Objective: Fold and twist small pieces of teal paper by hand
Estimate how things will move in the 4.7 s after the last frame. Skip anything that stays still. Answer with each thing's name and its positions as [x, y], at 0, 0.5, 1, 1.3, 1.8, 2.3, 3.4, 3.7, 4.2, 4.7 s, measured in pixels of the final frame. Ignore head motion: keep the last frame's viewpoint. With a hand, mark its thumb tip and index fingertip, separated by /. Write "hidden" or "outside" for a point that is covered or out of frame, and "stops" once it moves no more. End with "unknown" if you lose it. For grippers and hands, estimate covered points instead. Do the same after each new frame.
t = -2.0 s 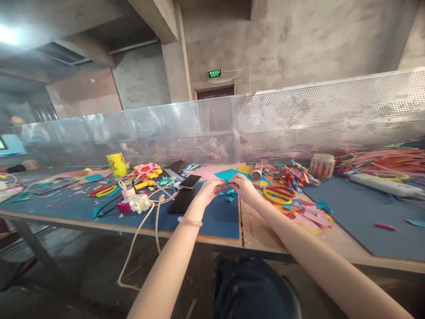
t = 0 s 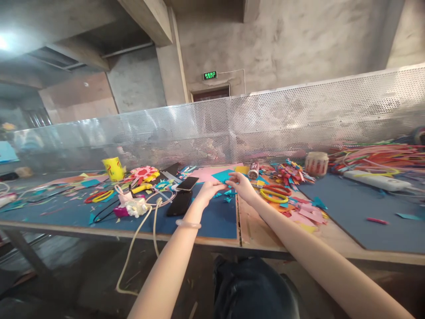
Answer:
left hand: [226, 186]/[228, 187] [228, 188]/[229, 188] [229, 189]/[230, 190] [233, 192]/[230, 190] [232, 191]/[229, 189] [227, 187]/[228, 186] [228, 186]/[228, 186] [228, 185]/[228, 187] [228, 186]/[229, 188] [225, 182]/[226, 185]
right hand: [227, 181]/[228, 176] [228, 183]/[229, 186] [228, 185]/[231, 188] [228, 186]/[233, 189] [231, 181]/[229, 186] [230, 183]/[229, 186] [229, 182]/[229, 185] [229, 182]/[229, 185] [230, 183]/[229, 185] [229, 187]/[224, 184]

